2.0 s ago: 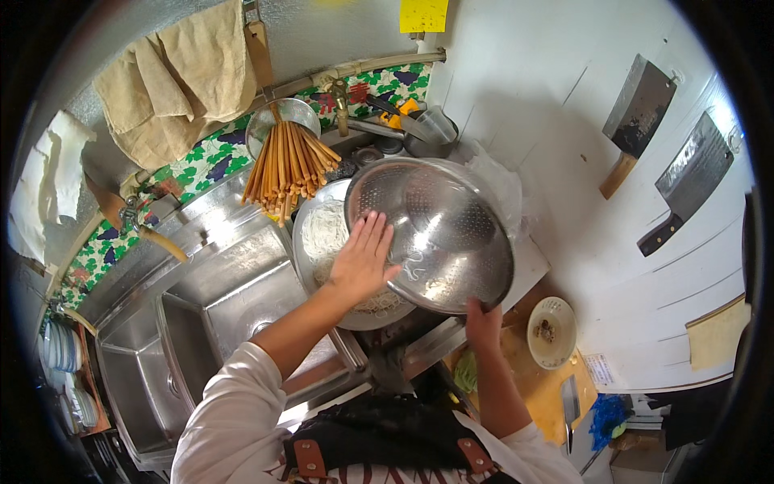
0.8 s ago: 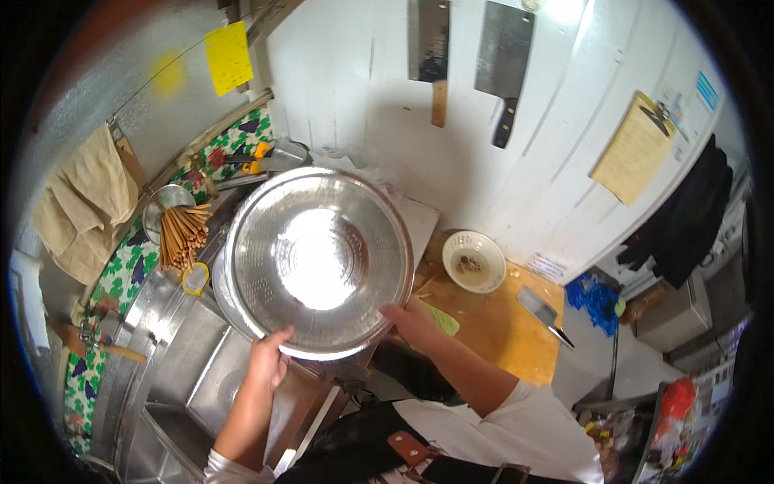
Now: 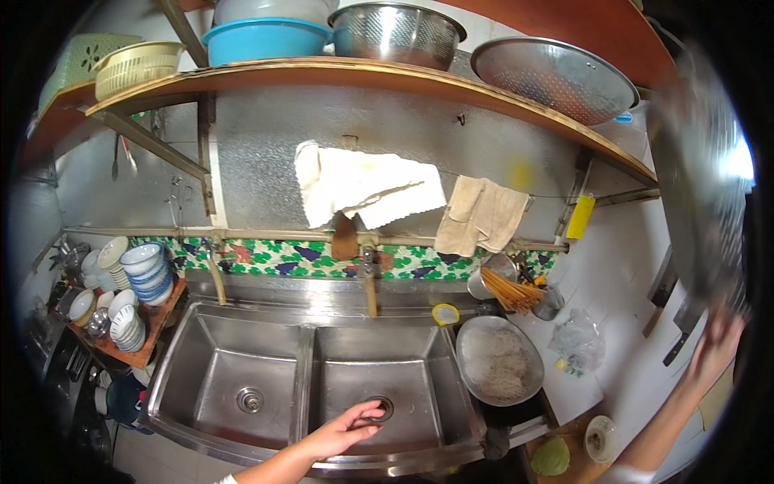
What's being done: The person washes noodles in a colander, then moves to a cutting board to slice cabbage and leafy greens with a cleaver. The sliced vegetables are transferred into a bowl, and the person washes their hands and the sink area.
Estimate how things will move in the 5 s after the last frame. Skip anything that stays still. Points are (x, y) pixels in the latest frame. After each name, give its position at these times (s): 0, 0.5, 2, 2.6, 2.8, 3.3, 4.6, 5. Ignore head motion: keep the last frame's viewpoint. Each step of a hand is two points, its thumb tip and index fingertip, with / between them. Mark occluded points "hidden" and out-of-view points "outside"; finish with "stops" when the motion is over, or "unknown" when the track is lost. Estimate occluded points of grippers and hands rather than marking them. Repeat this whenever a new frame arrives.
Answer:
shiny steel colander: (701, 181) outside hidden hidden hidden hidden hidden hidden
metal basin of white noodles: (499, 361) (499, 361) (494, 364) (470, 348) (473, 346) (500, 344) stops
green cabbage: (550, 457) (550, 457) (550, 457) (550, 457) (551, 454) (545, 457) (547, 448) (567, 467)
left hand: (374, 430)/(379, 404) (296, 468)/(292, 448) (444, 396)/(445, 391) (423, 334)/(418, 324) (416, 335)/(407, 323) (462, 455)/(485, 451) (535, 453)/(537, 438) (554, 473)/(564, 452)
right hand: (736, 315)/(734, 297) outside (517, 408)/(510, 410) (475, 393)/(475, 391) (544, 444)/(552, 440) (542, 482)/(561, 480) outside outside

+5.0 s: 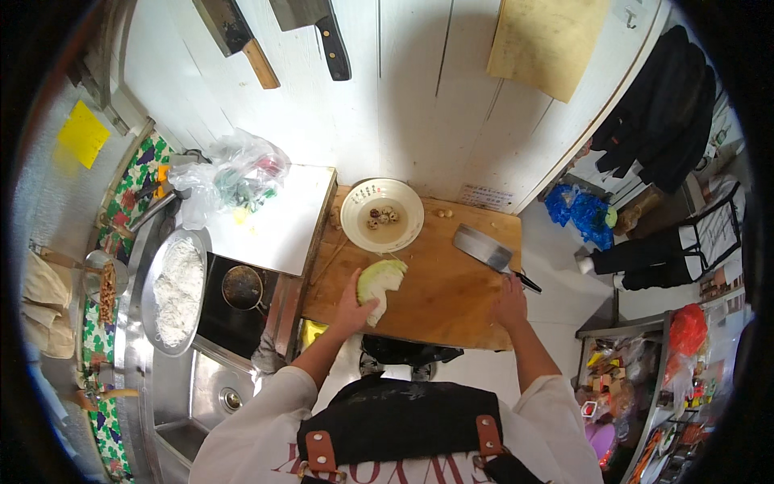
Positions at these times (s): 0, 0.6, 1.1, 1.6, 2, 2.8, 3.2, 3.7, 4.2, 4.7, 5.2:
black-handled cleaver: (489, 252) (473, 283) (391, 298) (382, 290) (481, 265) (485, 262) (485, 262) (485, 262) (485, 262) (483, 257) (449, 289)
green cabbage: (380, 286) (385, 293) (385, 289) (384, 288) (399, 286) (421, 292) (439, 294) (462, 291) (423, 281) (430, 296) (434, 301)
left hand: (376, 302)/(360, 272) (389, 322)/(368, 300) (390, 319)/(379, 301) (379, 321)/(370, 300) (392, 298)/(398, 272) (420, 305)/(423, 294) (437, 316)/(440, 293) (457, 310)/(456, 292) (413, 308)/(415, 278) (430, 317)/(437, 300) (436, 318)/(442, 304)
right hand: (496, 299)/(502, 279) (488, 322)/(494, 305) (436, 328)/(437, 324) (414, 318)/(417, 311) (490, 306)/(490, 286) (426, 302)/(442, 274) (444, 298)/(459, 275) (464, 304)/(471, 272) (484, 238)/(496, 228) (487, 304)/(491, 284) (475, 332)/(476, 328)

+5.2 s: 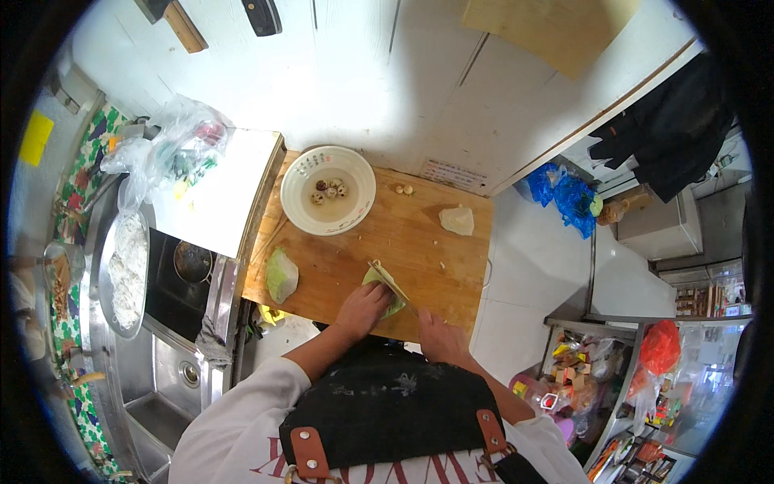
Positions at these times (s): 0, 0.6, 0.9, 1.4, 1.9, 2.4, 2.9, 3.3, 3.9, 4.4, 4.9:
black-handled cleaver: (394, 287) (384, 276) (381, 277) (379, 287) (374, 283) (369, 281) (369, 285) (360, 279) (359, 279) (357, 283) (360, 297)
left hand: (384, 308)/(392, 292) (382, 308)/(389, 291) (382, 309)/(389, 291) (381, 309)/(384, 293) (378, 312)/(384, 296) (378, 314)/(383, 299) (376, 314)/(381, 301) (375, 314)/(379, 303) stops
right hand: (426, 329)/(428, 323) (416, 322)/(416, 315) (415, 322)/(416, 316) (412, 323)/(413, 319) (409, 321)/(411, 315) (406, 319)/(408, 315) (406, 322)/(408, 317) (406, 323)/(406, 313) (403, 322)/(403, 317) (401, 321)/(403, 317) (400, 325)/(402, 323)

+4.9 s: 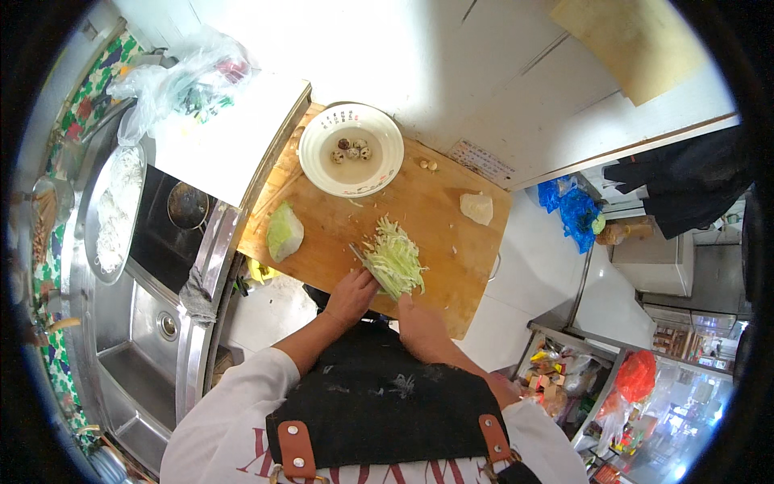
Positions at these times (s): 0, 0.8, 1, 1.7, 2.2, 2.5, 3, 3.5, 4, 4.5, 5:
black-handled cleaver: (371, 269) (361, 255) (359, 257) (357, 259) (355, 262) (354, 260) (358, 267) (407, 252) (410, 256) (413, 260) (392, 261)
green cabbage: (392, 259) (392, 254) (392, 257) (392, 258) (391, 258) (390, 258) (391, 259) (440, 252) stops
pale inner cabbage piece: (476, 208) (476, 208) (476, 208) (476, 208) (476, 208) (476, 208) (476, 208) (476, 208) (477, 212) (385, 260) (392, 263)
left hand: (372, 291)/(378, 280) (369, 291)/(375, 281) (368, 292)/(374, 282) (365, 295)/(372, 284) (365, 296)/(371, 285) (365, 292)/(368, 284) (357, 287)/(359, 278) (393, 235)/(391, 224) (475, 221)/(467, 199) (380, 284)/(387, 272) (384, 278)/(392, 265)
right hand: (401, 305)/(403, 303) (399, 302)/(398, 295) (397, 301)/(397, 299) (394, 302)/(394, 299) (392, 302)/(392, 299) (391, 300)/(393, 295) (389, 307)/(394, 303) (425, 297)/(428, 292) (424, 307)/(428, 307) (431, 302)/(432, 298) (421, 309)/(420, 298)

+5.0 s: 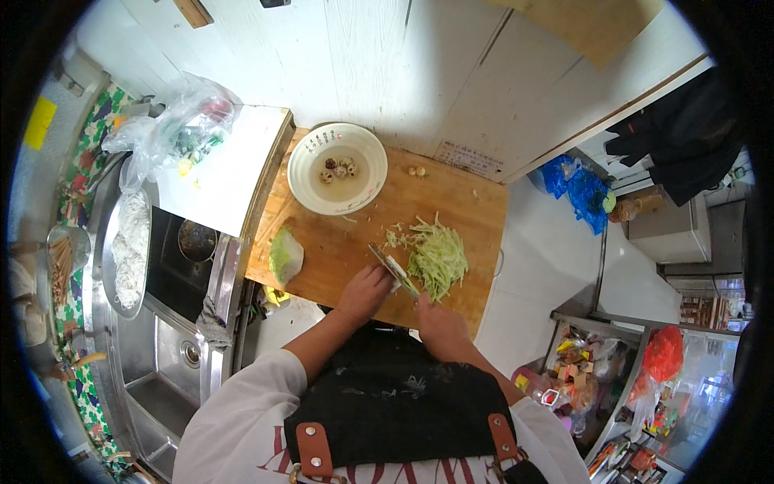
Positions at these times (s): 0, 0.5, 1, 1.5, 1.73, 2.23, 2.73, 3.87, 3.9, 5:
black-handled cleaver: (393, 271) (386, 259) (384, 263) (380, 263) (375, 261) (374, 262) (374, 264) (367, 267) (369, 269) (365, 265)
pale inner cabbage piece: (393, 272) (395, 270) (397, 268) (393, 268) (392, 267) (392, 269) (392, 272) (384, 272) (385, 272) (377, 273)
left hand: (387, 288)/(393, 275) (385, 292)/(393, 278) (382, 291)/(391, 277) (382, 291)/(386, 279) (382, 293)/(387, 281) (379, 294)/(384, 282) (378, 298)/(384, 286) (373, 300)/(379, 290) (373, 300)/(379, 290) (376, 293)/(375, 285)
right hand: (426, 315)/(424, 304) (418, 302)/(418, 292) (415, 304)/(417, 300) (414, 303)/(416, 298) (412, 303)/(415, 298) (410, 305)/(412, 300) (408, 307)/(410, 300) (403, 308)/(404, 305) (403, 307)/(404, 304) (395, 301)/(401, 298)

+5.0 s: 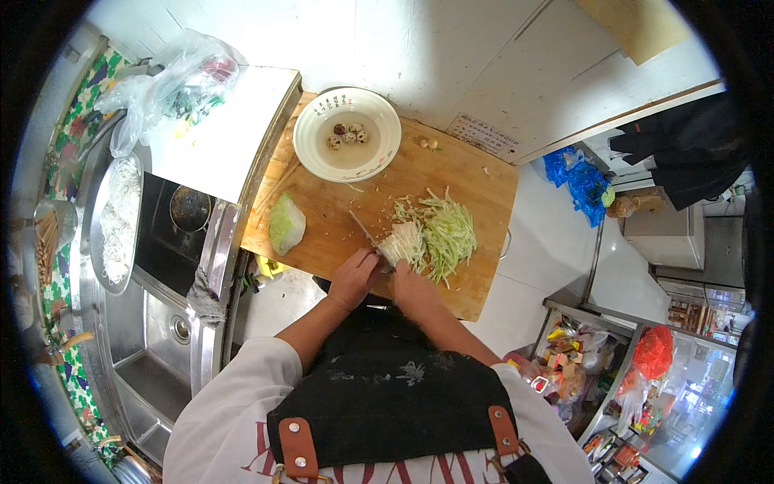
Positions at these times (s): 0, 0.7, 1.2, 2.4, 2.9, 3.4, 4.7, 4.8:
black-handled cleaver: (370, 237) (380, 226) (380, 235) (466, 179) (466, 179) (466, 179) (468, 179) (475, 182)
small green cabbage wedge: (287, 224) (287, 224) (287, 224) (336, 233) (370, 238) (350, 248) (277, 221) (277, 221)
pale inner cabbage piece: (402, 243) (413, 231) stops
pale inner cabbage piece: hidden hidden hidden hidden (388, 241) (434, 222) (364, 242) (366, 243)
left hand: (379, 267)/(379, 259) (382, 265)/(384, 256) (369, 265)/(369, 258) (323, 244)/(337, 228) (372, 261)/(379, 237) (321, 260)/(343, 232) (365, 263)/(359, 241) (366, 262)/(362, 243)
right hand: (399, 277)/(405, 274) (406, 271)/(412, 270) (407, 275)/(411, 271) (427, 236)/(428, 200) (376, 269)/(386, 218) (454, 212)/(436, 202) (489, 225)/(489, 198) (490, 234)/(494, 209)

